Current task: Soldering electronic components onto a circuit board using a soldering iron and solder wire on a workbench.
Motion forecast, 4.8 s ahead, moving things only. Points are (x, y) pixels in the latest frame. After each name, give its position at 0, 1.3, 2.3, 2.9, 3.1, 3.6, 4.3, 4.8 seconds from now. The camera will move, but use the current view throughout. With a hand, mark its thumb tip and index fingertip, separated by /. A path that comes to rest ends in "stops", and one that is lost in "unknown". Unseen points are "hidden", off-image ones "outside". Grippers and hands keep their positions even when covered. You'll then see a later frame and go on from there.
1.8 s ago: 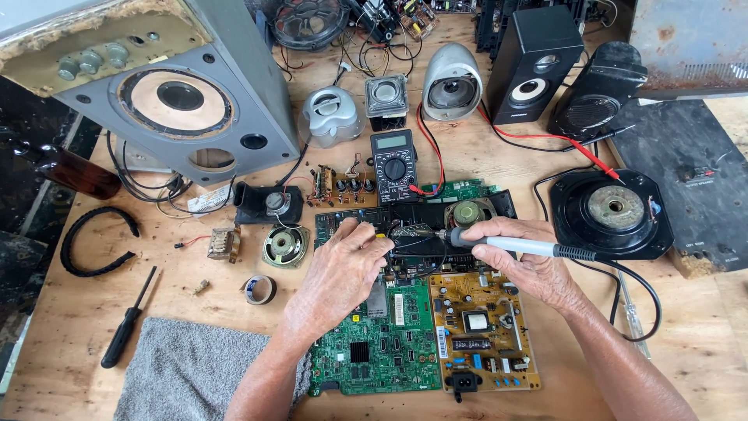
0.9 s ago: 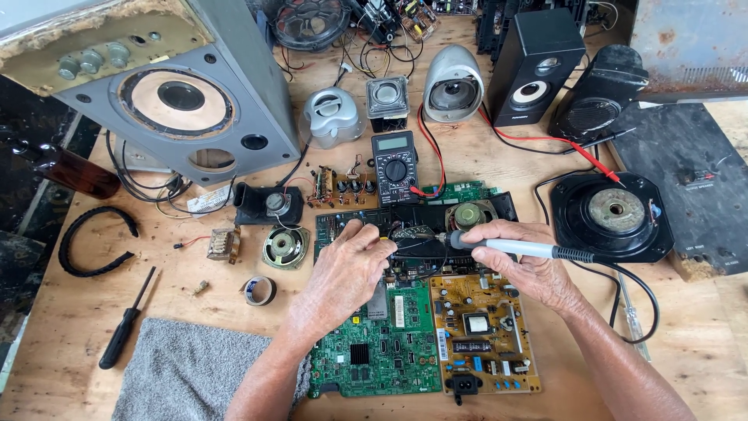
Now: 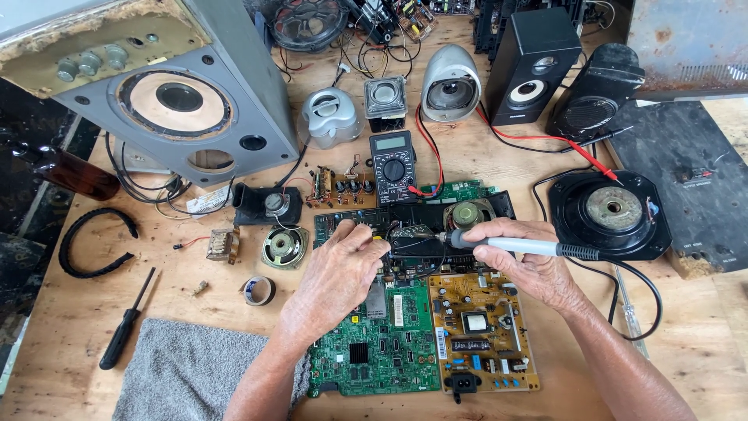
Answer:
yellow solder wire spool: (376, 239) (379, 236) (380, 239) (379, 235) (377, 235) (374, 236) (390, 244) (392, 244)
left hand: (376, 261)/(381, 253) (378, 257)/(385, 252) (377, 261)/(384, 256) (379, 256)/(386, 251) (376, 255)/(384, 250) (373, 259)/(380, 253) (387, 266)/(393, 257) (390, 266)/(397, 260)

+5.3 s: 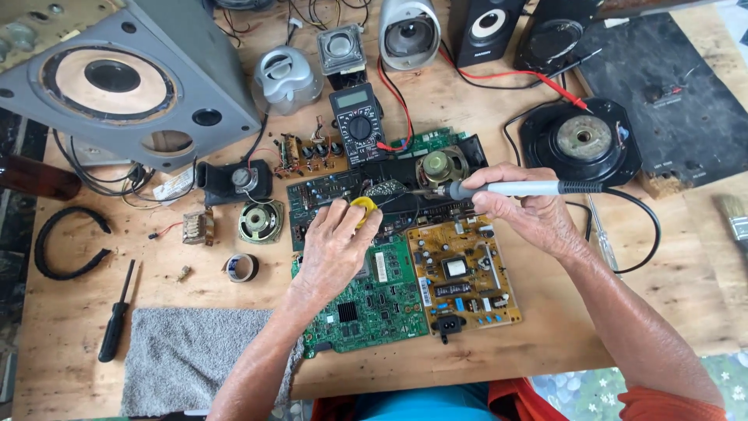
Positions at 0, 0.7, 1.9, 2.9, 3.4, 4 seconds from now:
grey and white soldering iron: (503, 188) (490, 183) (484, 187) (487, 189) (488, 192) (484, 195)
yellow solder wire spool: (363, 209) (356, 210) (354, 208) (345, 206) (343, 207) (349, 210)
left hand: (365, 221)/(375, 218) (360, 223)/(371, 220) (361, 223)/(370, 219) (350, 218)/(362, 216) (346, 218)/(358, 217) (352, 223)/(365, 220)
right hand: (472, 197)/(469, 185) (463, 182)/(456, 177) (461, 184)/(454, 179) (464, 185)/(457, 179) (463, 189)/(458, 181) (461, 192)/(454, 184)

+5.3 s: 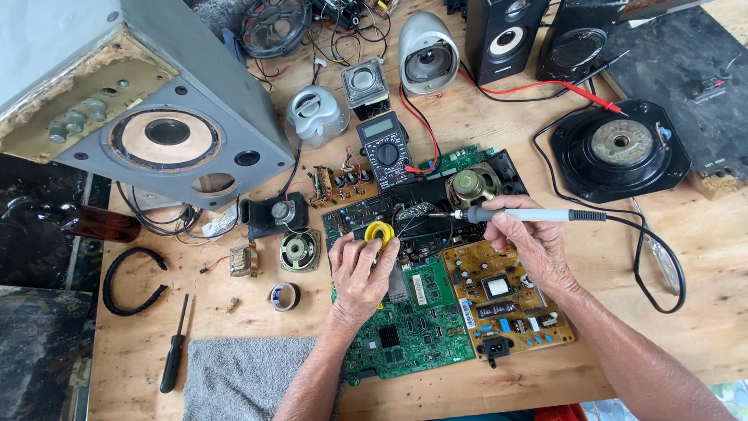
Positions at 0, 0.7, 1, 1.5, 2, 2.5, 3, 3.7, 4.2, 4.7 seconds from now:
left hand: (386, 246)/(396, 242) (396, 249)/(407, 246) (395, 249)/(405, 244) (394, 248)/(406, 243) (392, 247)/(404, 243) (389, 246)/(401, 242) (384, 247)/(394, 244) (400, 244)/(404, 242) (402, 243)/(407, 241) (388, 241)/(395, 241)

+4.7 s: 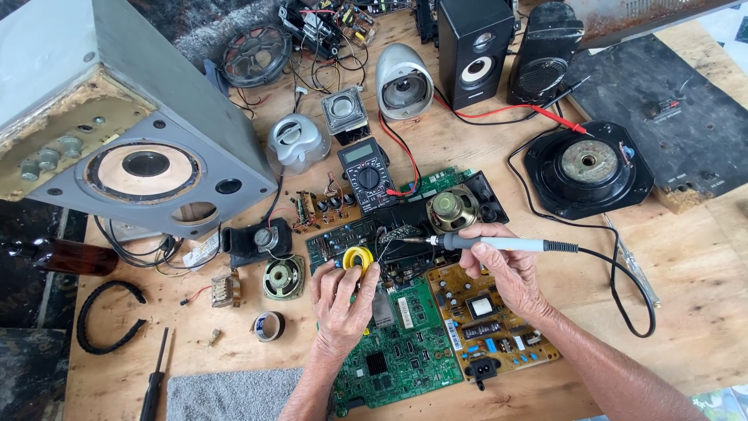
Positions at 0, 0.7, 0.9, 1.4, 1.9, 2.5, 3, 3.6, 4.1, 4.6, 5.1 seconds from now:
grey and white soldering iron: (492, 243) (514, 246) (502, 251) (491, 281) (454, 250) (435, 298) (436, 280) (435, 280) (427, 299) (426, 311) (430, 316)
yellow solder wire spool: (358, 260) (353, 269) (362, 265) (436, 271) (414, 283) (385, 306) (372, 323) (371, 329) (360, 338) (354, 359) (352, 368)
left hand: (369, 266)/(375, 266) (365, 275)/(362, 275) (386, 275)/(384, 279) (441, 319)/(451, 296) (421, 316)/(425, 291) (382, 333)/(378, 311) (375, 346)/(370, 326) (373, 351)/(368, 337) (353, 354)/(357, 341) (348, 377)/(353, 356) (346, 383)/(350, 360)
right hand: (477, 247)/(464, 234) (515, 239)/(487, 245) (499, 250)/(477, 246) (468, 250)/(520, 311) (492, 271)/(494, 247) (408, 312)/(407, 314) (411, 288)/(401, 282) (412, 290)/(403, 284) (402, 314)/(392, 305) (402, 325)/(395, 317) (406, 328)/(404, 325)

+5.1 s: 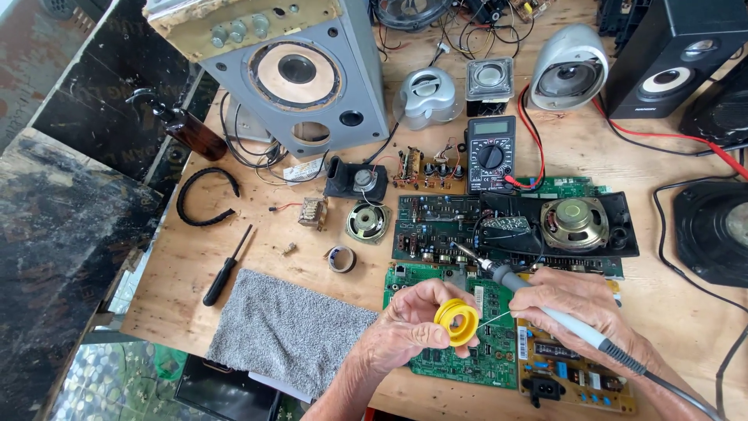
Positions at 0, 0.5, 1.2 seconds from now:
grey and white soldering iron: (547, 309) (553, 310) (567, 317)
yellow solder wire spool: (456, 322) (461, 310) (481, 328)
left hand: (448, 333)/(453, 315) (441, 304)/(453, 300) (466, 325)/(474, 319)
right hand: (514, 309)/(513, 306) (517, 306)/(519, 305) (533, 308)/(540, 318)

